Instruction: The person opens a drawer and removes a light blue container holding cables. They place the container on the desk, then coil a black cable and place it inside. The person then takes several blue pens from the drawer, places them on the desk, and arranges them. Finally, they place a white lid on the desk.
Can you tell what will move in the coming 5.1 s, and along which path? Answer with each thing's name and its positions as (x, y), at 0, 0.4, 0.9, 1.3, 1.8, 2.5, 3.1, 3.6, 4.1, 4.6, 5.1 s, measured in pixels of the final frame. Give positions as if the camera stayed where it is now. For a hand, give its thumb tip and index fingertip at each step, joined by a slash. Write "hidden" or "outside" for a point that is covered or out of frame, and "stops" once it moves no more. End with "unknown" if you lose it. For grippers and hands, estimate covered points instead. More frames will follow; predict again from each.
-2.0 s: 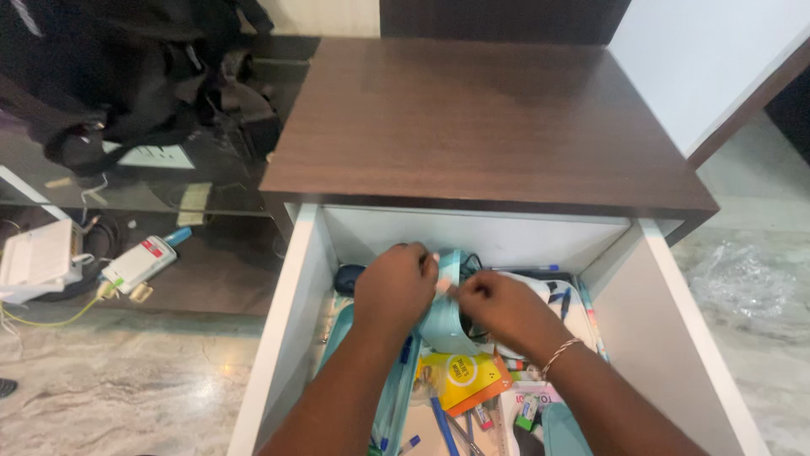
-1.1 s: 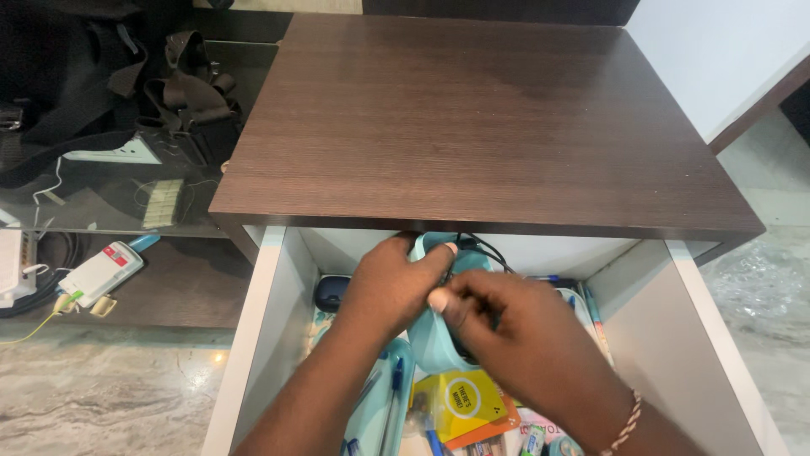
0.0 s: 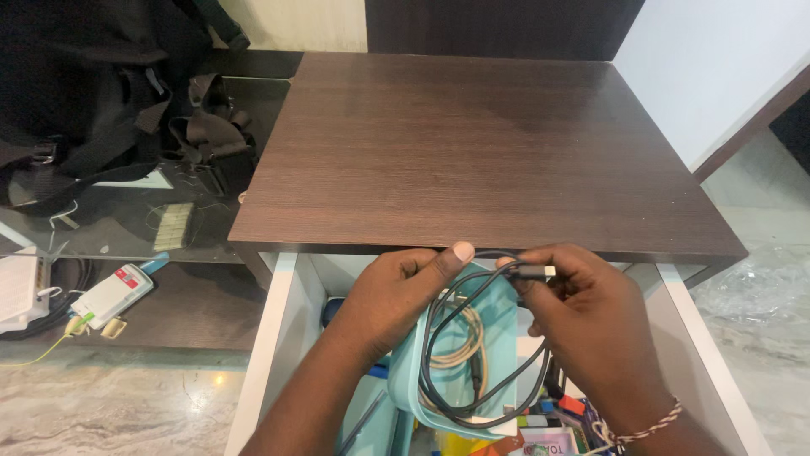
light blue plastic container: (458, 348) (464, 344) (470, 340) (474, 340) (470, 268) (488, 271) (524, 316) (456, 240) (445, 246) (440, 222) (403, 188)
black USB cable: (483, 342) (530, 263) (648, 185) (609, 199) (603, 202) (582, 194) (591, 202) (576, 198) stops
left hand: (468, 242)/(446, 304) (460, 237)/(466, 284) (469, 245)/(438, 292) (463, 241)/(455, 288) (403, 183)/(420, 235) (412, 194)/(429, 244) (486, 225)/(490, 250) (370, 193)/(400, 221) (354, 199)/(381, 213) (368, 199)/(340, 199) (332, 182)/(296, 186)
right hand: (520, 280)/(512, 269) (599, 230)/(572, 233) (699, 218)/(665, 209) (616, 213)/(600, 197) (594, 225)/(604, 232) (577, 235)/(593, 233) (583, 244)/(690, 204) (567, 235)/(590, 201) (475, 322)/(483, 256) (481, 279)/(525, 262) (463, 303)/(461, 233)

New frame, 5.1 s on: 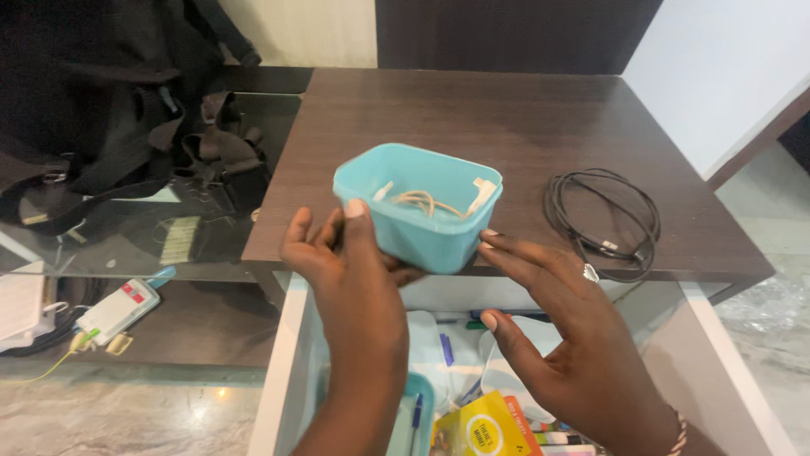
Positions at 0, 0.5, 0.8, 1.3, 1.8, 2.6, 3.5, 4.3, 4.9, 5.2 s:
light blue plastic container: (419, 205) (349, 156) (365, 152) (316, 140) (210, 157) (188, 188) (203, 196) (203, 213) stops
black USB cable: (602, 223) (602, 223) (602, 223) (602, 223) (602, 223) (602, 223) (602, 223) (572, 217) (498, 203) (471, 212)
left hand: (350, 203)/(311, 204) (360, 179)/(258, 173) (395, 226)/(320, 158) (308, 182)/(287, 165) (190, 207)/(171, 189) (212, 244)/(199, 219) (254, 234)/(190, 217) (497, 272)/(476, 220) (473, 222)/(459, 211) (440, 216)/(427, 205)
right hand: (483, 323)/(481, 253) (475, 334)/(460, 267) (478, 328)/(465, 281) (475, 314)/(462, 283) (472, 325)/(462, 302) (468, 329)/(464, 314) (465, 330)/(458, 317) (546, 266)/(550, 231) (511, 288)/(503, 251) (524, 285)/(526, 255)

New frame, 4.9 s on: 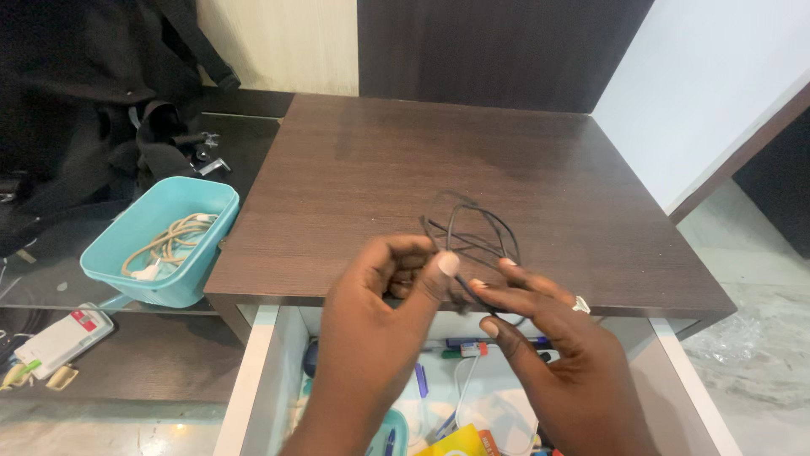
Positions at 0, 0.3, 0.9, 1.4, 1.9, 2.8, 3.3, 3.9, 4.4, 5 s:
black USB cable: (471, 251) (444, 258) (480, 317) (441, 403) (444, 402) (457, 391) (462, 419) (447, 440) (418, 393) (427, 402)
left hand: (447, 266)/(434, 252) (414, 260)/(402, 246) (455, 295)/(442, 269) (458, 391)/(460, 376) (452, 377)/(451, 362) (479, 373)/(452, 360) (451, 368)/(454, 358) (476, 368)/(452, 391) (439, 318)/(432, 353) (452, 317)/(441, 357)
right hand: (485, 332)/(477, 294) (498, 329)/(500, 298) (494, 338)/(486, 369) (466, 387)/(493, 360) (467, 373)/(487, 366) (485, 364)/(483, 344) (480, 375)/(499, 365) (462, 391)/(497, 400) (491, 416)/(483, 424) (465, 409)/(452, 379)

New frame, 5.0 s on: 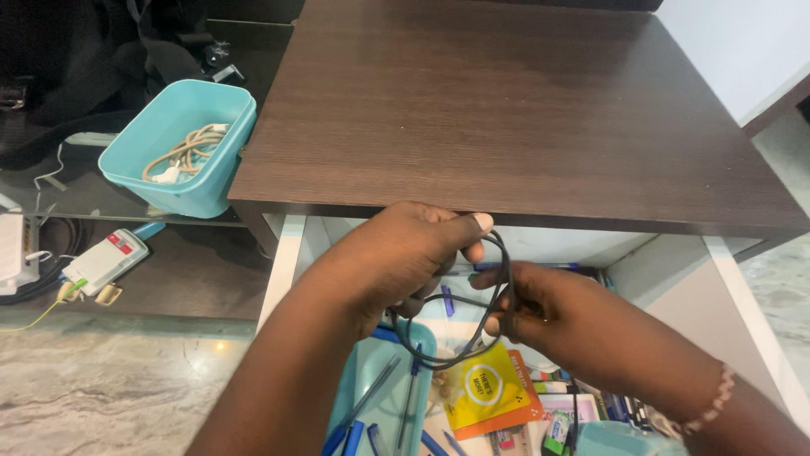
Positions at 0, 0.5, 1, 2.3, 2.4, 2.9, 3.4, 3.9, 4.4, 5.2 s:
black USB cable: (456, 308) (460, 315) (473, 312) (484, 290) (475, 273) (450, 255) (523, 270) (592, 274) (523, 312) (490, 347)
left hand: (487, 218)/(473, 262) (479, 249)/(459, 264) (491, 287)/(457, 294) (474, 223)/(465, 233) (465, 226)/(456, 231) (423, 217)/(428, 226) (551, 235)/(514, 281) (572, 261)/(537, 305) (565, 345)/(511, 314) (541, 301)/(510, 324)
right hand: (492, 321)/(477, 294) (503, 283)/(497, 291) (501, 271)/(492, 271) (515, 295)/(511, 280) (508, 308)/(508, 267) (502, 331)/(506, 281) (530, 292)/(521, 314) (546, 266)/(542, 297) (551, 349)/(530, 340) (522, 268)/(511, 272)

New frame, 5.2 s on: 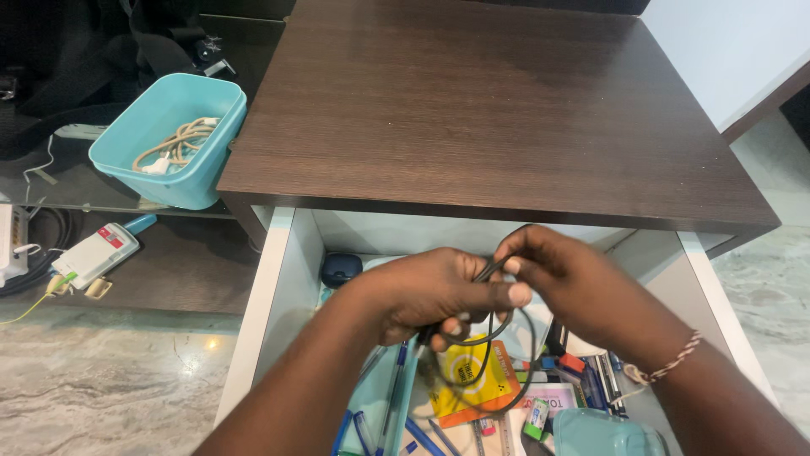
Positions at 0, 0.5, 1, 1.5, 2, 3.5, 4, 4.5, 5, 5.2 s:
black USB cable: (478, 339) (447, 371) (484, 308) (501, 305) (499, 307) (485, 303) (477, 302) (442, 303) (342, 307) (344, 314)
left hand: (527, 294)/(497, 317) (507, 351)/(470, 368) (517, 274)/(485, 292) (516, 259)/(490, 295) (487, 265)/(475, 254) (499, 266)/(482, 272) (453, 231)/(461, 259) (454, 264)/(440, 255) (361, 266)/(355, 250) (350, 268)/(342, 258)
right hand: (510, 264)/(501, 267) (487, 296)/(482, 295) (507, 262)/(495, 259) (509, 259)/(500, 251) (510, 258)/(505, 244) (493, 264)/(492, 271) (493, 273)/(468, 252) (474, 275)/(447, 239) (393, 278)/(385, 261) (401, 272)/(389, 261)

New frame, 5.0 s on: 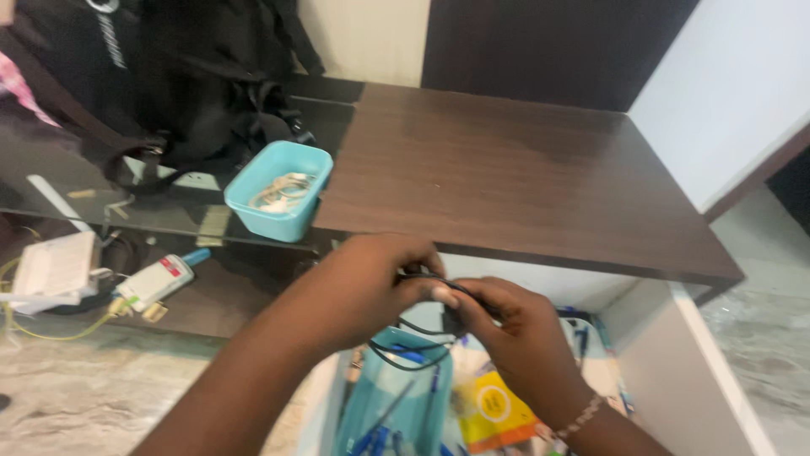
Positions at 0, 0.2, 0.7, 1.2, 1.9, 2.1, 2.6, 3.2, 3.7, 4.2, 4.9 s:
black USB cable: (418, 322) (418, 328) (301, 173) (282, 187) (301, 201) (300, 196) (293, 191) (297, 183) (294, 189) (300, 180) (296, 158)
left hand: (441, 289)/(432, 280) (432, 290)/(421, 285) (280, 155)/(277, 153) (266, 177)/(251, 172) (268, 210)/(295, 171) (277, 212)/(293, 195) (319, 190)/(284, 210) (313, 183)/(293, 183) (338, 211)/(299, 226) (320, 211)/(314, 214) (329, 183)/(319, 184)
right hand: (452, 304)/(443, 293) (457, 300)/(446, 293) (496, 184)/(491, 188) (511, 180)/(507, 182) (502, 185)/(503, 189) stops

